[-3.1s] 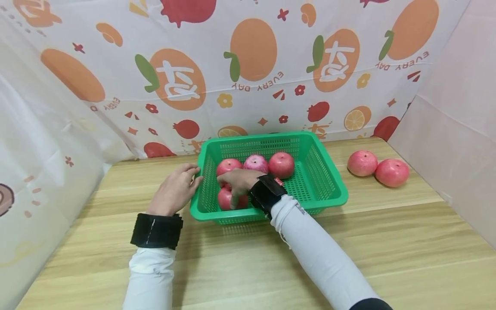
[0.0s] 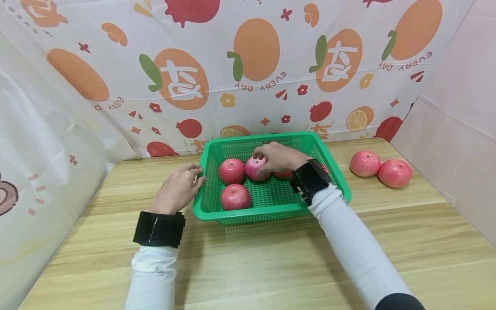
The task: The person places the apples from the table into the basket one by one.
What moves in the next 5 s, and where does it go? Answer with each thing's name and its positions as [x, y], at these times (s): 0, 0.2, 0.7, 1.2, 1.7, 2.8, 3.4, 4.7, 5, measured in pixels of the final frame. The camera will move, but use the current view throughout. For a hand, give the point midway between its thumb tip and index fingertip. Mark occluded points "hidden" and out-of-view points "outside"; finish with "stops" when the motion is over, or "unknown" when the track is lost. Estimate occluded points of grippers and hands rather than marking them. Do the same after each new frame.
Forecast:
right hand: [242, 166] [246, 164] [253, 162] [262, 158] [269, 156] [287, 152] [296, 147] [313, 145] [321, 145]

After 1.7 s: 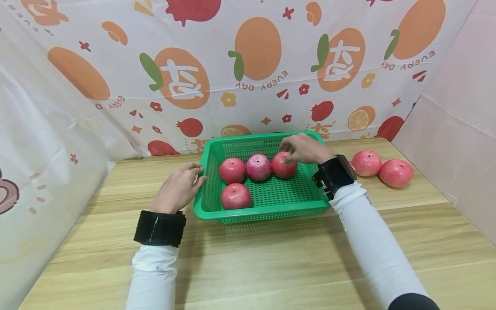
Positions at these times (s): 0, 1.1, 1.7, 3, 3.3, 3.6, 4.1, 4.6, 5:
right hand: [270, 156] [288, 152] [297, 147] [315, 145] [322, 145] [327, 146] [333, 147] [338, 150] [342, 154]

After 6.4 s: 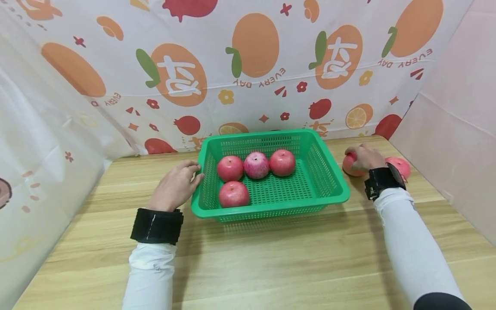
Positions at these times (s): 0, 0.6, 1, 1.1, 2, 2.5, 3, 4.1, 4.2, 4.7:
red apple: [357, 163] [356, 163] [356, 163] [356, 164] [352, 151] [349, 146] [345, 140] [333, 136] [333, 135] [327, 134]
right hand: [338, 160] [336, 161] [336, 161] [335, 161] [332, 146] [330, 140] [325, 133] [313, 128] [313, 127] [308, 127]

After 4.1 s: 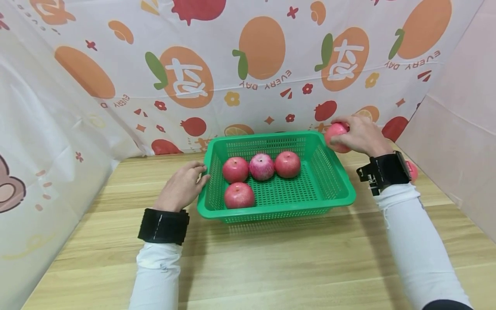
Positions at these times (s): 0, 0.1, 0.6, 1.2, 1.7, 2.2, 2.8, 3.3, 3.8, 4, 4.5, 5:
red apple: [339, 138] [339, 137] [333, 136] [328, 136] [321, 138] [315, 141] [306, 148] [301, 151] [294, 155] [292, 157] [286, 163] [283, 166]
right hand: [319, 130] [319, 129] [314, 129] [308, 128] [301, 132] [293, 136] [285, 143] [279, 148] [272, 153] [268, 155] [265, 161] [260, 165]

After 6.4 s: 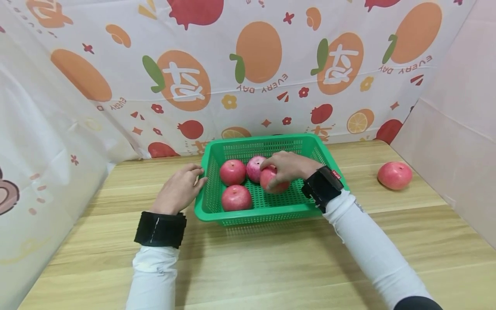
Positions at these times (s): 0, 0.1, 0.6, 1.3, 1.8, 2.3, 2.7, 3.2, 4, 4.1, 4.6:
red apple: [274, 179] [274, 179] [272, 187] [269, 194] stops
right hand: [250, 180] [249, 181] [247, 187] [246, 193] [246, 194] [246, 192] [254, 179] [267, 167] [280, 159] [281, 158] [288, 154]

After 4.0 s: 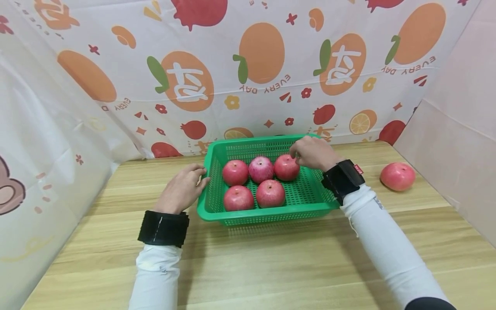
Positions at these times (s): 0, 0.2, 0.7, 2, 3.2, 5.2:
right hand: [282, 159] [284, 158] [290, 155] [315, 150] [337, 152] [363, 157]

